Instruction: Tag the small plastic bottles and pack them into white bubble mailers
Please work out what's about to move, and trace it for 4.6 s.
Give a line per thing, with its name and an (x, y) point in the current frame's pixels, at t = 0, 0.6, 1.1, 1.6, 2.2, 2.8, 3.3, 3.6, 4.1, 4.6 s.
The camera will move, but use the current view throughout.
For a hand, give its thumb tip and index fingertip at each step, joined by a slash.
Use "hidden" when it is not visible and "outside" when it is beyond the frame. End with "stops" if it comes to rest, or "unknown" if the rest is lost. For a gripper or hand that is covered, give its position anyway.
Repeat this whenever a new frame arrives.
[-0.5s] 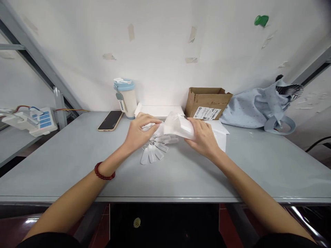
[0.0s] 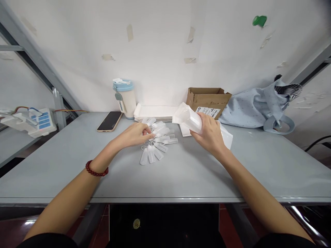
white bubble mailer: (202, 127) (202, 127) (196, 133) (193, 136) (200, 129) (196, 133) (191, 143) (191, 144) (190, 139) (190, 142)
small clear plastic bottle: hidden hidden hidden hidden (161, 136) (159, 128) hidden hidden hidden hidden
left hand: (156, 136)/(149, 137) (153, 130)/(149, 136) (157, 126)/(155, 132) (162, 132)/(167, 132) (154, 138)/(152, 142) (154, 127)/(153, 131) (162, 136)/(161, 145) (161, 143)/(158, 150) (162, 131)/(157, 136) (162, 131)/(158, 141)
right hand: (193, 130)/(195, 114) (192, 130)/(193, 115) (187, 137)/(184, 123) (182, 139)/(179, 125) (190, 132)/(189, 118) (186, 137)/(184, 122) (177, 145)/(171, 132) (177, 146)/(170, 133) (180, 143)/(176, 126) (181, 143)/(170, 136)

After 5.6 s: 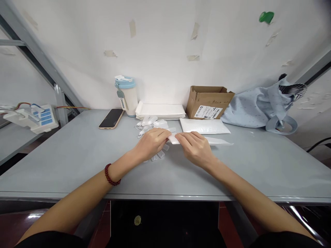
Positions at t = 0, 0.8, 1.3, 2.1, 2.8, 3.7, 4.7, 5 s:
white bubble mailer: (200, 141) (209, 115) (207, 123) stops
white bubble mailer: (161, 109) (161, 109) (161, 109) (161, 109) (162, 107) (180, 112) (189, 137) (196, 132)
left hand: (166, 136)/(171, 137) (187, 123)/(183, 126) (188, 126)/(188, 121) unknown
right hand: (184, 138)/(176, 139) (199, 123)/(194, 111) (209, 131)/(201, 122) (201, 128)/(197, 120) (198, 127)/(199, 117) (201, 121)/(193, 117) (178, 145)/(179, 120) (187, 138)/(187, 120)

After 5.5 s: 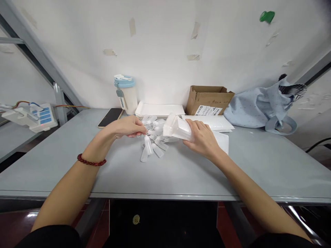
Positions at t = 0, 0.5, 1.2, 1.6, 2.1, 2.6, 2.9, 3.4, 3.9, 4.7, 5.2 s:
white bubble mailer: (197, 132) (192, 137) (196, 132) (197, 133) (196, 141) (196, 140) (195, 140) (198, 138) (195, 139) (195, 145) (193, 143)
small clear plastic bottle: (148, 145) (161, 126) hidden hidden hidden hidden hidden hidden hidden hidden hidden
small clear plastic bottle: hidden hidden (160, 138) (154, 123) (168, 134) hidden hidden hidden hidden hidden hidden
small clear plastic bottle: hidden hidden hidden hidden hidden hidden hidden (156, 123) (164, 130) hidden hidden
left hand: (147, 134)/(136, 135) (159, 120)/(158, 125) (156, 142)/(152, 145) (149, 122)/(146, 125) (167, 135)/(166, 141) (167, 136)/(170, 141) (161, 129)/(164, 129) (150, 123)/(150, 126) (163, 133)/(161, 137) (164, 146)/(160, 150) (167, 137)/(162, 145)
right hand: (186, 139)/(185, 122) (182, 143)/(181, 125) (185, 138)/(185, 122) (186, 138)/(186, 122) (180, 143)/(178, 127) (179, 144)/(176, 128) (179, 143)/(177, 127) (182, 140)/(181, 125) (179, 142)/(179, 126) (172, 149)/(174, 130) (171, 148)/(174, 128)

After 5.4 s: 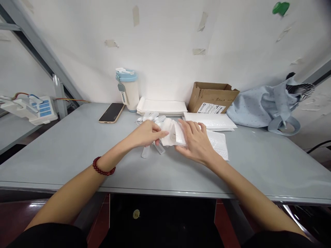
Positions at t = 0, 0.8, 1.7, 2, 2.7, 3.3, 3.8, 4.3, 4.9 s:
white bubble mailer: (195, 139) (191, 137) (188, 142) (191, 140) (197, 139) (212, 139) (215, 108) (216, 117) (216, 117)
left hand: (168, 131)/(160, 139) (170, 131)/(171, 131) (173, 145)/(175, 138) (169, 132)/(167, 137) (172, 135)/(174, 137) (176, 139)/(173, 146) (191, 117)/(190, 120) (194, 120)/(190, 125) (166, 111)/(163, 111)
right hand: (174, 144)/(178, 121) (181, 137)/(175, 126) (174, 144)/(167, 133) (177, 142)/(169, 135) (180, 138)/(183, 138) (185, 136)/(183, 137) (204, 117)/(204, 109) (206, 129)/(202, 126) (208, 127)/(204, 118)

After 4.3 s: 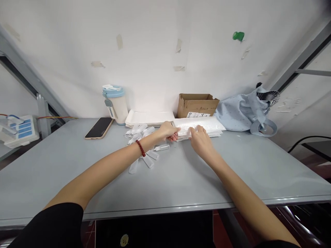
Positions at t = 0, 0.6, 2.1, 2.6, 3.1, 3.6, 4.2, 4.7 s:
white bubble mailer: (150, 117) (151, 117) (160, 131) (152, 132) (171, 160) (178, 154) (177, 155) (180, 155)
small clear plastic bottle: (134, 167) (134, 167) (134, 167) (134, 167) (134, 167) (133, 165) (137, 139) (156, 145)
left hand: (182, 129)/(178, 135) (155, 121)/(152, 122) (135, 128)/(133, 124) (133, 135)/(137, 131) (152, 156)/(147, 155) (141, 155)/(126, 158) (136, 139)/(134, 143) (155, 149)/(156, 145)
right hand: (194, 137)/(190, 134) (195, 135)/(191, 127) (186, 133)/(180, 129) (181, 137)/(180, 124) (159, 171)/(160, 140) (169, 157)/(166, 147) (168, 158)/(165, 143) (168, 157)/(166, 141)

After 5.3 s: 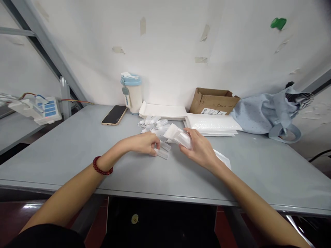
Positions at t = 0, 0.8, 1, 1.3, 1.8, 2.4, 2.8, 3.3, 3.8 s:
small clear plastic bottle: (162, 154) (164, 137) (168, 140) hidden hidden hidden hidden hidden hidden
small clear plastic bottle: (165, 147) (165, 147) (165, 147) (165, 147) (162, 144) (171, 141) hidden hidden hidden
left hand: (155, 155)/(158, 153) (160, 143)/(163, 141) (164, 143)/(168, 143) (158, 135)/(161, 137) (155, 147)/(156, 145) (169, 143)/(172, 141) (164, 142)/(167, 146) (164, 140)/(169, 141) (167, 132)/(166, 135)
right hand: (182, 145)/(182, 131) (179, 152)/(176, 136) (179, 153)/(176, 136) (181, 149)/(180, 131) (182, 147)/(182, 131) (179, 152)/(175, 135) stops

